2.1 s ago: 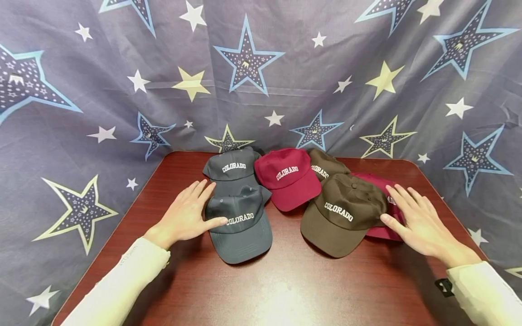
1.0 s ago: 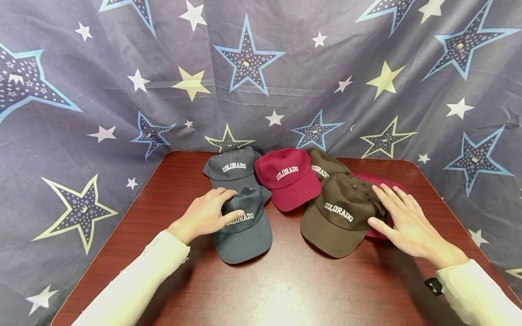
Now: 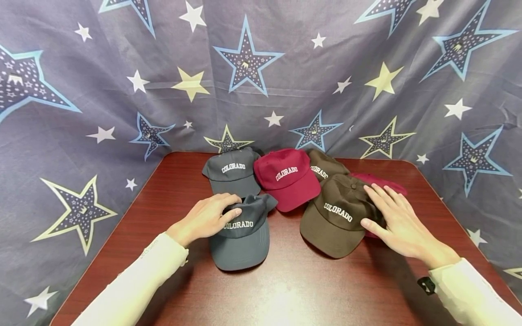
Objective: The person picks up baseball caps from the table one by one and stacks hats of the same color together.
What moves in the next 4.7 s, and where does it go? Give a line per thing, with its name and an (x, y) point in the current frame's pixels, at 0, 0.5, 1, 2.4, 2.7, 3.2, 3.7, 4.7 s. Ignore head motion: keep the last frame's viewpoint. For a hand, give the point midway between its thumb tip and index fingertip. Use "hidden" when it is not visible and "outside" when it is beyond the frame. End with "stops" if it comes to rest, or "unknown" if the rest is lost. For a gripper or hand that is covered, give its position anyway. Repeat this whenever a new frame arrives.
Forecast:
gray-blue Colorado cap: (240, 230) (242, 238) (241, 243) (216, 263) stops
left hand: (235, 208) (240, 216) (237, 220) (215, 235) (218, 217) (223, 180) (227, 167) (229, 163)

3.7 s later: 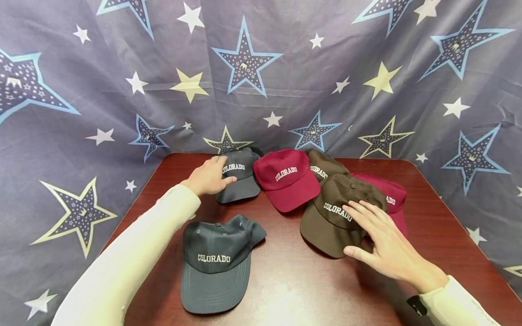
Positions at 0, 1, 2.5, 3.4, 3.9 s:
gray-blue Colorado cap: (235, 174) (238, 175) (222, 175) (220, 183) (218, 194)
left hand: (226, 168) (229, 163) (213, 155) (212, 158) (211, 169)

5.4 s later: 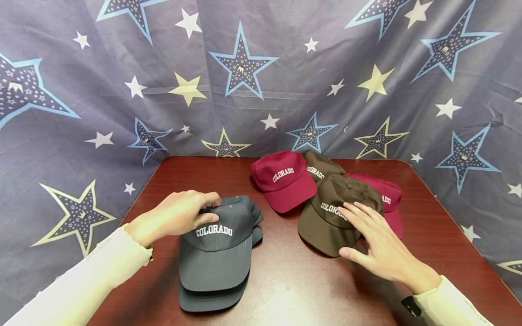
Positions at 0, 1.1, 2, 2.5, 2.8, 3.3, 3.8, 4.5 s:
gray-blue Colorado cap: (216, 239) (212, 252) stops
brown Colorado cap: (337, 214) (337, 214) (337, 214) (337, 214) (337, 214) (335, 213) (337, 219) (335, 233)
left hand: (213, 214) (207, 227) (204, 226) (212, 217) (217, 205) (219, 197) stops
right hand: (332, 229) (331, 227) (334, 209) (333, 202) (330, 203) (330, 201) (335, 203) (332, 215)

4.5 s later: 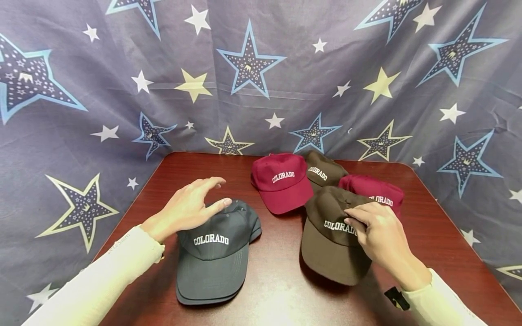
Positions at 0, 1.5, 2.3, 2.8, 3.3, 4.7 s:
brown Colorado cap: (339, 233) (299, 250) (293, 248) stops
right hand: (337, 215) (294, 232) (291, 230) (290, 230) (294, 222) (315, 170)

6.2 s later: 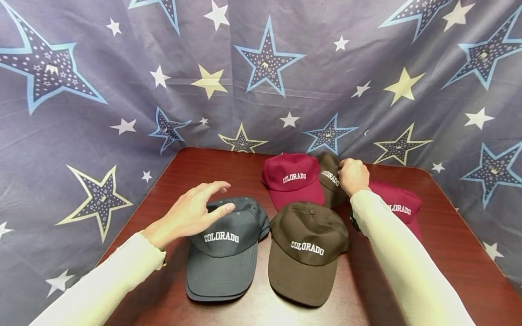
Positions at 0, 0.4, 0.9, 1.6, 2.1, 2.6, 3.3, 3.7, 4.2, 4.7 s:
brown Colorado cap: (331, 177) (331, 179) (332, 171) (340, 156) (337, 164) (329, 186) (318, 224) (313, 235) (308, 247) (308, 248)
right hand: (332, 168) (329, 170) (331, 161) (349, 144) (348, 150) (338, 170) (322, 202) (316, 215) (310, 226) (306, 226)

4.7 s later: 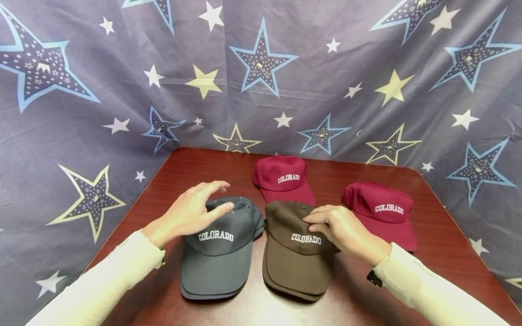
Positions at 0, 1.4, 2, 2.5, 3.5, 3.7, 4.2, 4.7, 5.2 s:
maroon Colorado cap: (384, 214) (384, 214) (378, 214) (380, 217) (383, 245) (384, 253) (384, 260) stops
right hand: (300, 224) (346, 185) (365, 193) (366, 196) (364, 221) (363, 228) (362, 235) (358, 230) (334, 196)

